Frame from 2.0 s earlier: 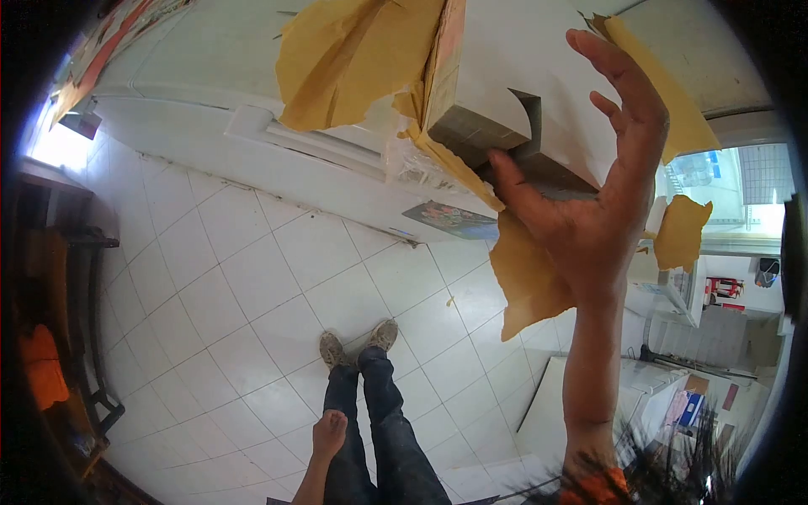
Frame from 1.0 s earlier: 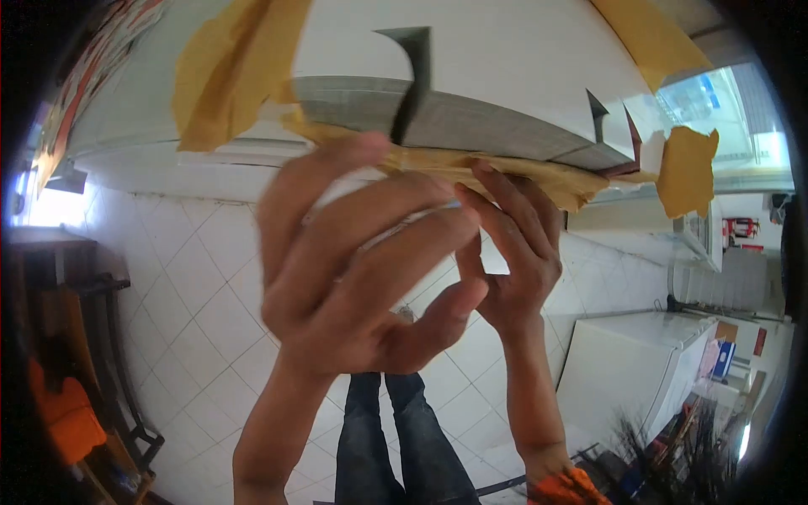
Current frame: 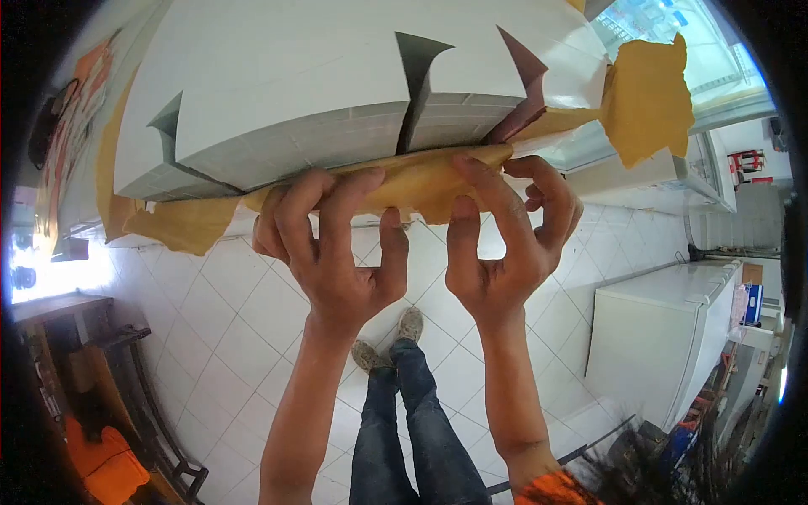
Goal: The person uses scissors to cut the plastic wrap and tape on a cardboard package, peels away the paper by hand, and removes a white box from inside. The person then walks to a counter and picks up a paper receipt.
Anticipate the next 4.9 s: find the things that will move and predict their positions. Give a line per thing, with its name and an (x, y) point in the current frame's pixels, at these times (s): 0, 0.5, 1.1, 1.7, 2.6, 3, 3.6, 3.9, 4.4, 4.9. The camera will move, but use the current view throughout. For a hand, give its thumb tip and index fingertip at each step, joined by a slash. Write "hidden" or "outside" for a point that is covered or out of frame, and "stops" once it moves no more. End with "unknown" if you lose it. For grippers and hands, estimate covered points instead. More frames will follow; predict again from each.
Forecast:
torn brown wrapping paper: (410, 177) (414, 172) (380, 178) (398, 168) (393, 166) (393, 167) (397, 165) stops
left hand: (389, 214)/(367, 175) (389, 203)/(367, 176) (365, 233)/(362, 185) (331, 101)/(413, 76) (322, 154)/(359, 133) (308, 157)/(349, 132) (308, 151)/(357, 127) (300, 152)/(355, 128) (304, 136)/(364, 113) (309, 138)/(377, 120)
right hand: (475, 206)/(471, 167) (463, 206)/(463, 171) (421, 201)/(407, 155) (414, 210)/(397, 162) stops

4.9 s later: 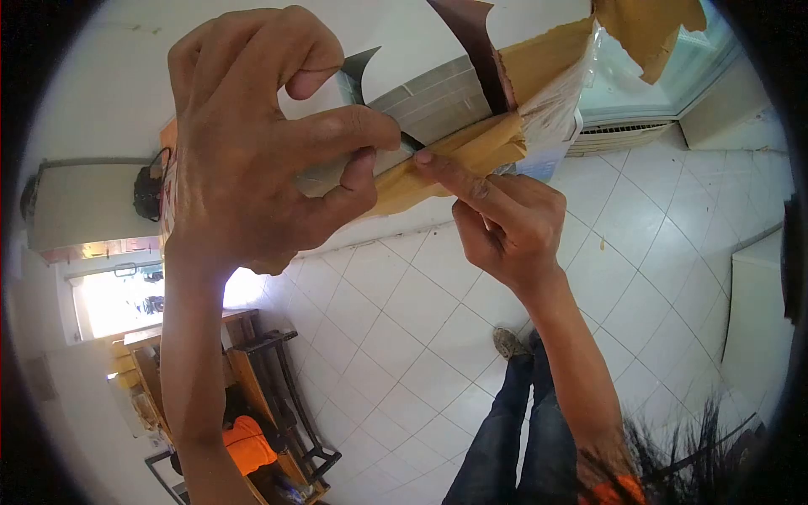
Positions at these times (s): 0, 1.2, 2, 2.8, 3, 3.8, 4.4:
stack of flat white cardboard boxes: (385, 35) (385, 35) (383, 38) (386, 23) (369, 7) (302, 1) (279, 17)
torn brown wrapping paper: (452, 157) (457, 153) (459, 153) (467, 152) (463, 156) (370, 183) (370, 183)
left hand: (325, 169)/(363, 138) (350, 163)/(366, 135) (336, 148)/(294, 56) (341, 131)/(348, 152) (280, 142)/(301, 154) (295, 139)/(277, 85) (259, 177)/(188, 114)
right hand: (480, 196)/(431, 158) (474, 197)/(429, 158) (474, 196)/(431, 161) (472, 194)/(430, 159) (468, 193)/(427, 156) (315, 93)/(270, 25) (318, 125)/(250, 52)

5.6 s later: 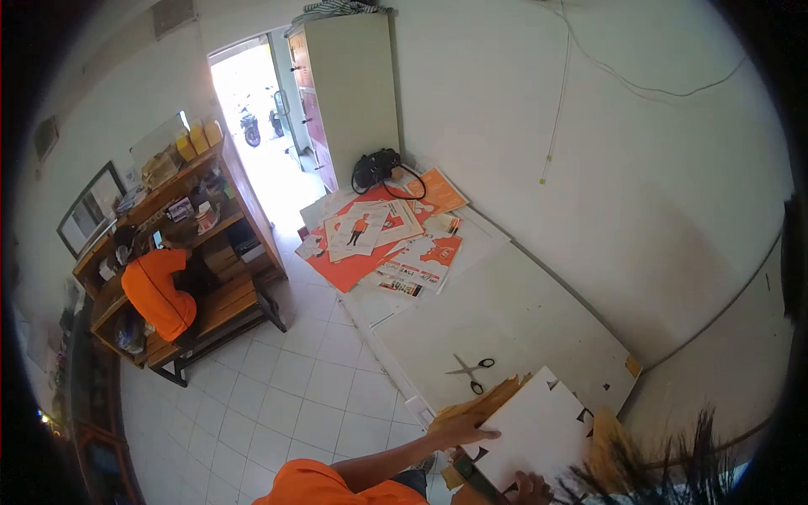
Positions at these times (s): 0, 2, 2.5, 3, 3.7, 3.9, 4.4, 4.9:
stack of flat white cardboard boxes: (533, 436) hidden (408, 502) outside outside outside (302, 448) (426, 352)

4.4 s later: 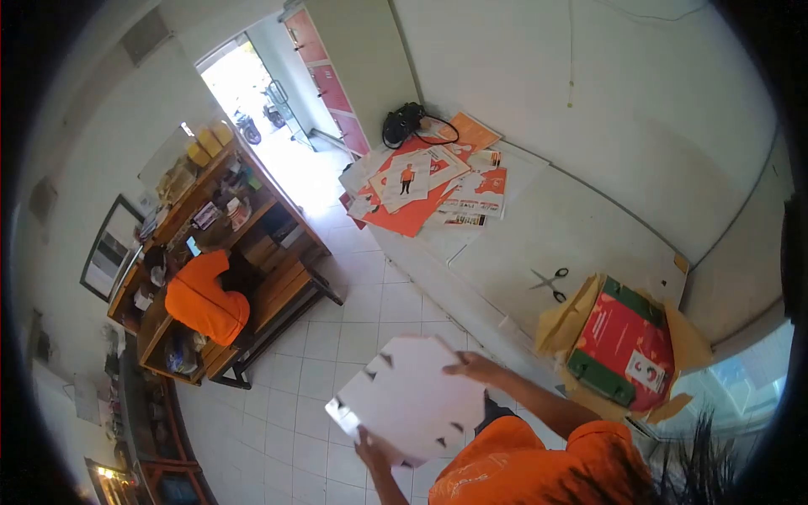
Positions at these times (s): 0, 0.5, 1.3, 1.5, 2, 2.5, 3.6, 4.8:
stack of flat white cardboard boxes: (410, 398) (505, 275) (524, 268) hidden hidden hidden hidden hidden
left hand: (360, 429)/(365, 426) (463, 285)/(467, 299) (333, 368)/(339, 369) (268, 394)/(275, 394) (226, 432)/(231, 432) (210, 454)/(215, 458) unknown
right hand: (443, 373)/(447, 364) (529, 235)/(541, 237) (434, 370)/(439, 367) (408, 371)/(413, 374) (282, 362)/(289, 363) (217, 381)/(221, 381) unknown

